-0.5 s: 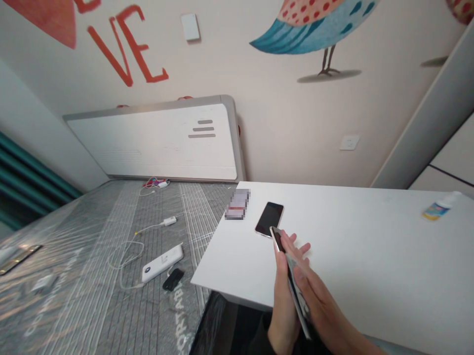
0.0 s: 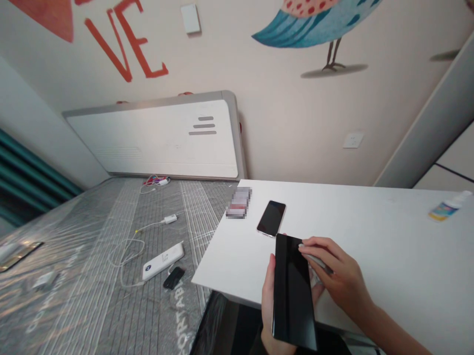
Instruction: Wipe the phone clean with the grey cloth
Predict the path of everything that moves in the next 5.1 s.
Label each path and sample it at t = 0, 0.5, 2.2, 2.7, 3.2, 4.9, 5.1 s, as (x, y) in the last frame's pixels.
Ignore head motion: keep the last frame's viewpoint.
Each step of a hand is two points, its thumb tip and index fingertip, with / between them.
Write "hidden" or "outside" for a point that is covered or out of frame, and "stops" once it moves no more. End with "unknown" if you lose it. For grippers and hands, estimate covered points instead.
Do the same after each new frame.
black smartphone with silver edges: (293, 290) (299, 293) (308, 282) (313, 288) hidden (305, 272) (308, 277)
grey cleaning cloth: (315, 262) (294, 255) (313, 264) (309, 275) (300, 293) (307, 253) (307, 266)
left hand: (280, 254)/(294, 247) (284, 260)/(300, 252) (291, 249)/(321, 248) (296, 251)/(326, 252) unknown
right hand: (309, 255)/(301, 250) (303, 268)/(289, 266) (335, 295)/(314, 305) (328, 293)/(314, 308) (316, 284)/(304, 292) unknown

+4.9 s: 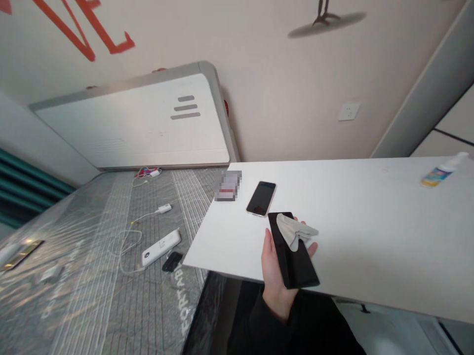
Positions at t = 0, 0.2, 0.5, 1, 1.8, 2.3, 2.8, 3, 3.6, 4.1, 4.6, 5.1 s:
black smartphone with silver edges: (293, 249) (296, 254) (296, 256) (300, 254) (293, 249) (291, 247) (291, 249) (296, 246) (296, 246) (296, 242) (296, 238) (294, 244)
grey cleaning cloth: (295, 231) (294, 244) (292, 267) (291, 235) (286, 231) (286, 227) (280, 231) (293, 266) (289, 249) (291, 268) (290, 241) (287, 227)
left hand: (270, 231)/(289, 221) (276, 229)/(293, 222) (277, 229)/(297, 223) (281, 228)/(301, 222) (279, 227)/(299, 220) (278, 229)/(296, 221) (277, 229)/(295, 220) (280, 230)/(303, 226) (282, 226)/(305, 225) (283, 225)/(302, 226) (284, 224)/(304, 223) (283, 225)/(302, 220)

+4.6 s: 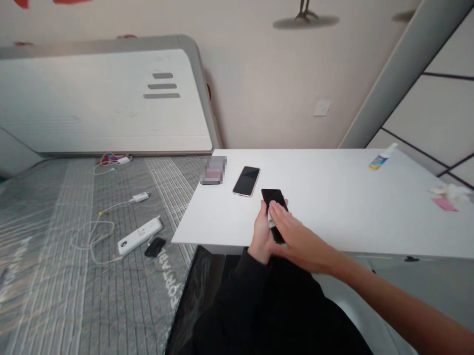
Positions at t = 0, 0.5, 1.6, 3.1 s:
grey cleaning cloth: (272, 214) (269, 204) (269, 206) (289, 230)
left hand: (266, 203)/(283, 200) (265, 204)/(281, 198) (264, 205)/(278, 200) (264, 200)/(252, 196)
right hand: (263, 246)/(268, 207) (263, 226)/(268, 200) (260, 246)/(264, 205) (279, 256)/(297, 218)

